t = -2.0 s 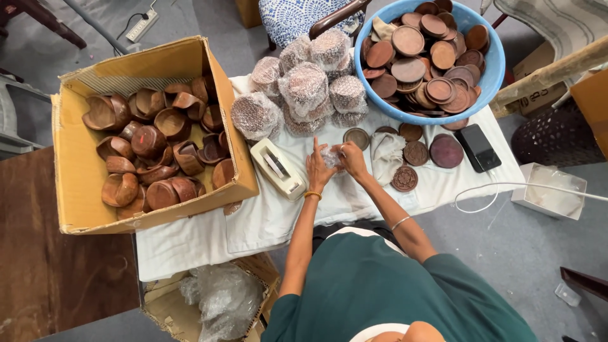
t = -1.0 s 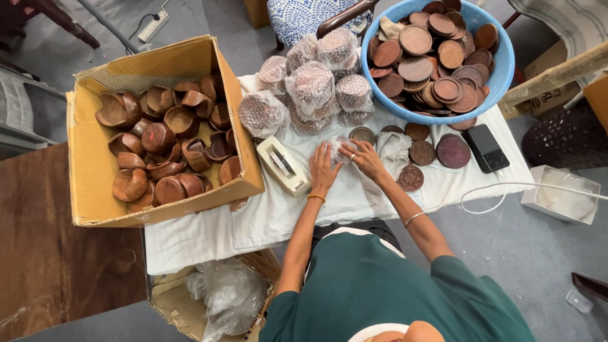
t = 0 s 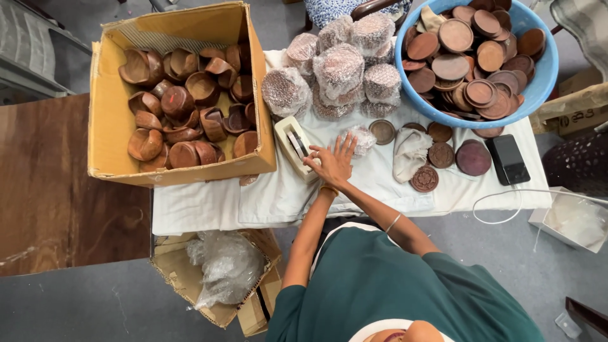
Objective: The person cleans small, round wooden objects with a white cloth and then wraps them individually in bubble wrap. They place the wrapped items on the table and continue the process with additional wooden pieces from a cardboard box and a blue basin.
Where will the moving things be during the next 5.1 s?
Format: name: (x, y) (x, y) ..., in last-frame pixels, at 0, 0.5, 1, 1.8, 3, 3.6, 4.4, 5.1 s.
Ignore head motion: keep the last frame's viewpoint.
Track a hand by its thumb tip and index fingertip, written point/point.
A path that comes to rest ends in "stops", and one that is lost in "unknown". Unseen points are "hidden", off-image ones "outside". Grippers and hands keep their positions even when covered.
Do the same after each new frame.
bubble-wrapped wooden piece: (358, 141) (357, 140) (356, 141) (354, 144) (354, 148) (349, 142) (389, 57) (404, 62)
left hand: (356, 164)/(356, 137) (351, 160)/(355, 136) (344, 158)/(351, 136) (348, 164)/(351, 137) (356, 169)/(348, 136) (359, 153)/(336, 134) (379, 61)/(377, 69) (387, 146)/(381, 140)
right hand: (326, 154)/(334, 146) (316, 172)/(327, 147) (319, 176)/(325, 158) (354, 140)/(356, 147) (361, 141)/(371, 136) (370, 146)/(367, 146) (426, 185)/(420, 184) (421, 197)/(417, 196)

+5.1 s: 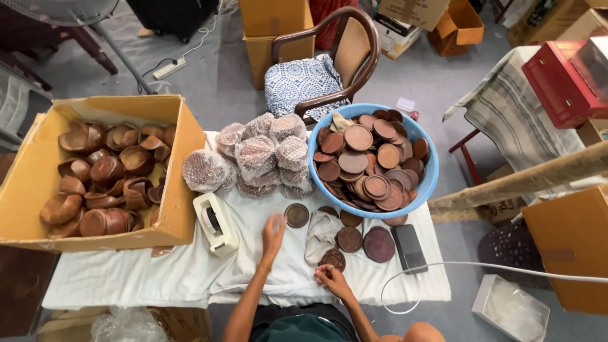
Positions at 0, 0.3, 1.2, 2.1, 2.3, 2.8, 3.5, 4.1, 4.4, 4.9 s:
round wooden coaster holder: (137, 193) (137, 193) hidden hidden hidden hidden (138, 192) (190, 211) (278, 230) (272, 224)
left hand: (285, 221)/(282, 215) (259, 261)/(260, 257) (156, 151)/(144, 147) unknown
right hand: (317, 272)/(317, 271) (301, 267)/(302, 267) (276, 253)/(282, 242) (279, 259)/(283, 249) (278, 258)/(283, 248) (278, 259)/(283, 249) (275, 259)/(279, 248) (276, 262)/(281, 249) (282, 263)/(283, 255) (304, 244)/(315, 232)

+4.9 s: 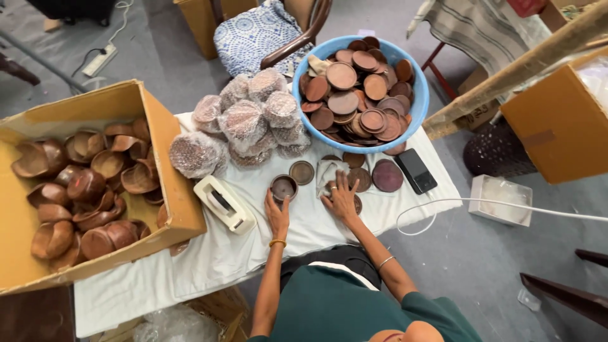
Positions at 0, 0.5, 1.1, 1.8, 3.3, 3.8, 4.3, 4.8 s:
round wooden coaster holder: (283, 188) (286, 190) (312, 186) (304, 200) (309, 180) (299, 199) (320, 204) (313, 189)
white wiping cloth: (331, 176) (318, 175) (307, 169) (307, 183) (316, 166) (302, 189) (310, 190) (321, 174)
left hand: (287, 196)/(266, 187) (290, 204)/(292, 194) (312, 197)/(307, 189) (305, 202)/(305, 195) (295, 190)/(303, 180) (296, 198)/(294, 188) (314, 207)/(312, 202) (301, 200)/(308, 194)
right hand: (322, 196)/(329, 182) (322, 181)/(327, 177) (325, 168)/(315, 166) (311, 178)/(303, 171) (325, 168)/(309, 168) (295, 198)/(289, 180) (311, 174)/(302, 184) (330, 174)/(312, 174)

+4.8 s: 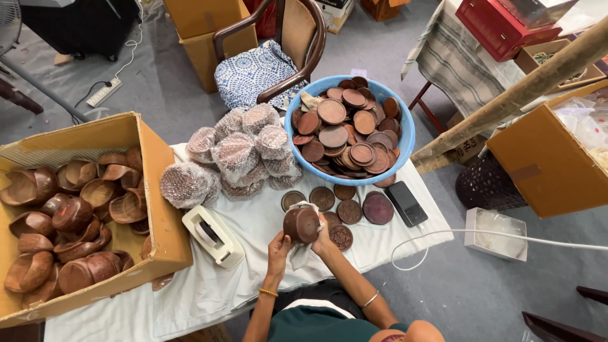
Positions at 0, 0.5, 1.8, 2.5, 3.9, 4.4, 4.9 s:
round wooden coaster holder: (301, 224) (280, 222) (289, 234) (303, 229) (307, 243) (295, 248) (293, 246)
white wiping cloth: (310, 209) (279, 229) (290, 232) (308, 213) (324, 234) (303, 256) (308, 228)
right hand: (318, 209)/(301, 209) (291, 231)/(286, 212) (284, 227)/(283, 216) (315, 213)/(305, 205) (338, 217)/(326, 215) (301, 268)/(300, 252) (317, 220)/(316, 217)

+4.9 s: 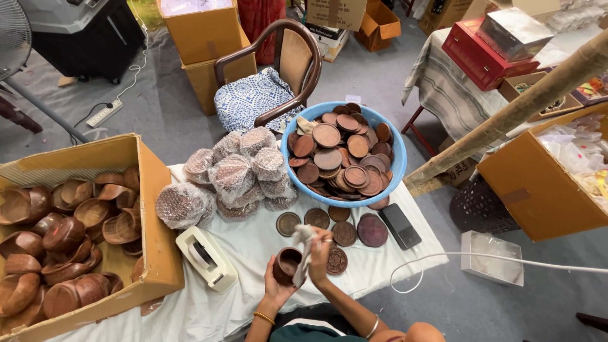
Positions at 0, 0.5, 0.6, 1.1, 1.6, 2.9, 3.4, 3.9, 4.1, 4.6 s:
round wooden coaster holder: (288, 266) (280, 265) (282, 266) (280, 255) (284, 248) (282, 253) (283, 255) (285, 259) (280, 256) (285, 259)
white wiping cloth: (303, 248) (272, 259) (274, 260) (287, 250) (293, 245) (292, 256) (292, 258) (291, 261) (295, 267) (293, 267)
left hand: (272, 256)/(293, 254) (264, 262)/(279, 254) (267, 260)/(283, 255) (269, 242)/(283, 239) (274, 237)/(283, 234) (270, 243)/(277, 238) (270, 244)/(280, 243) (273, 246)/(282, 246) (271, 246)/(276, 244) (271, 246)/(282, 246)
right hand: (312, 239)/(311, 237) (279, 270)/(275, 259) (279, 269)/(276, 258) (286, 258)/(282, 250) (289, 249)/(287, 240) (287, 260)/(285, 251) (288, 259)/(284, 252) (291, 258)/(286, 250) (287, 263)/(285, 256) (287, 263)/(285, 255)

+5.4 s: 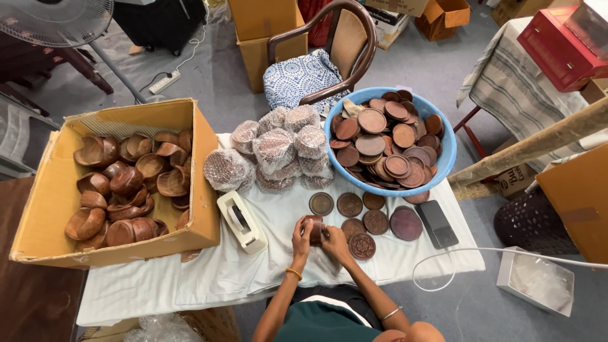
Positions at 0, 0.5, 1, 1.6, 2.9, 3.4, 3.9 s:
left hand: (307, 221)/(309, 217) (311, 223)/(309, 215) (311, 225)/(310, 219) (312, 228)/(312, 221) (312, 217)/(320, 216) (310, 213)/(312, 209) (320, 224)/(315, 220)
right hand: (317, 237)/(317, 228) (321, 237)/(323, 231) (323, 237)/(323, 232) (319, 249)/(320, 245) (318, 238)/(317, 231) (318, 233)/(316, 225) (326, 241)/(326, 235)

